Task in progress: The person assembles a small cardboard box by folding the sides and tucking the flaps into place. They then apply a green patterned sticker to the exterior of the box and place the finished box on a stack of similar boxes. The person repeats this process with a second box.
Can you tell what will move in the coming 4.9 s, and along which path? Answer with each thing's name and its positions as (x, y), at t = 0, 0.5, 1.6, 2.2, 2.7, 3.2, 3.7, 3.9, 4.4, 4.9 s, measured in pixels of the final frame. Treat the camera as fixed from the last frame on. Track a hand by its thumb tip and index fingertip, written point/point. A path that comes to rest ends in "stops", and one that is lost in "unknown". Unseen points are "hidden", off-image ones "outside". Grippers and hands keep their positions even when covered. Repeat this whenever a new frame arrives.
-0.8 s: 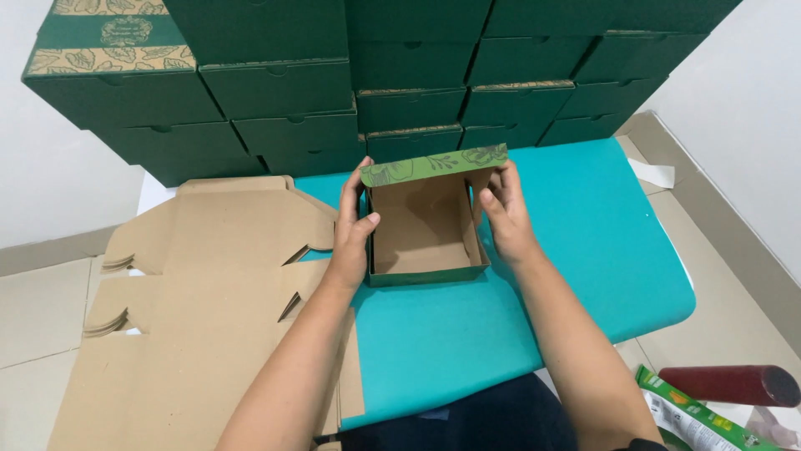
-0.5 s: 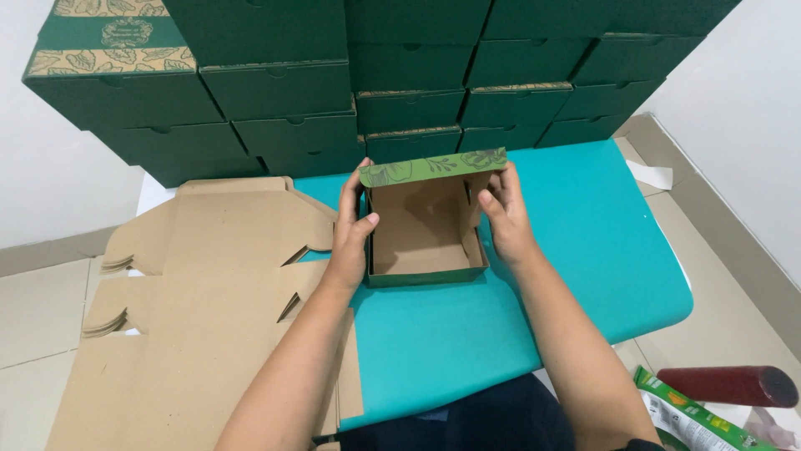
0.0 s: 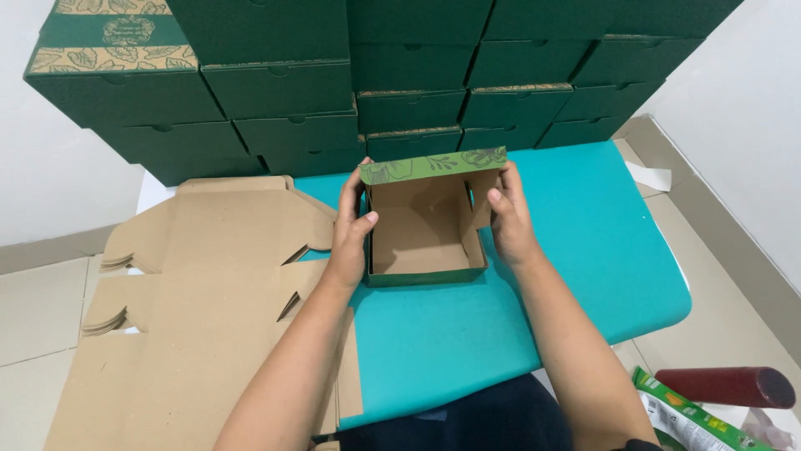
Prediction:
green cardboard box with floral tan lid: (428, 222) (429, 222) (429, 225) (444, 215) (456, 211) (452, 211) (452, 214) (448, 216) (87, 157) (31, 12)
left hand: (379, 213)/(369, 159) (379, 211)/(368, 158) (377, 211)/(367, 156) (397, 233)/(395, 173) (429, 232)/(411, 181) (423, 232)/(414, 191) (416, 226)/(417, 183) (424, 226)/(387, 197) (42, 257)/outside outside
right hand: (494, 183)/(484, 157) (493, 183)/(482, 156) (485, 194)/(481, 165) (498, 206)/(479, 181) (518, 240)/(522, 197) (512, 235)/(506, 225) (496, 249)/(501, 228) (503, 247)/(504, 227) (229, 196)/(207, 156) (141, 30)/(129, 23)

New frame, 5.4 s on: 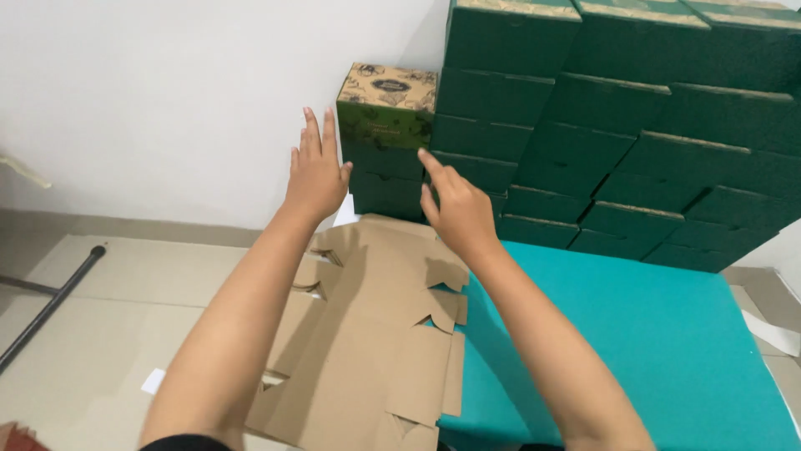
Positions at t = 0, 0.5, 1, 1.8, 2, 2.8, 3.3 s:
flat die-cut cardboard box blank: (368, 319) (368, 331) (381, 321) (552, 341) stops
left hand: (347, 171)/(331, 123) outside/(321, 390) (323, 402)/(331, 392) (540, 411)/(564, 402) outside/(565, 424) outside/(557, 419) outside/(557, 422)
right hand: (426, 193)/(419, 163) outside/(376, 418) (439, 422)/(424, 411) (641, 439)/(640, 428) (622, 416)/(637, 396) (584, 427)/(576, 424) (571, 417)/(575, 418)

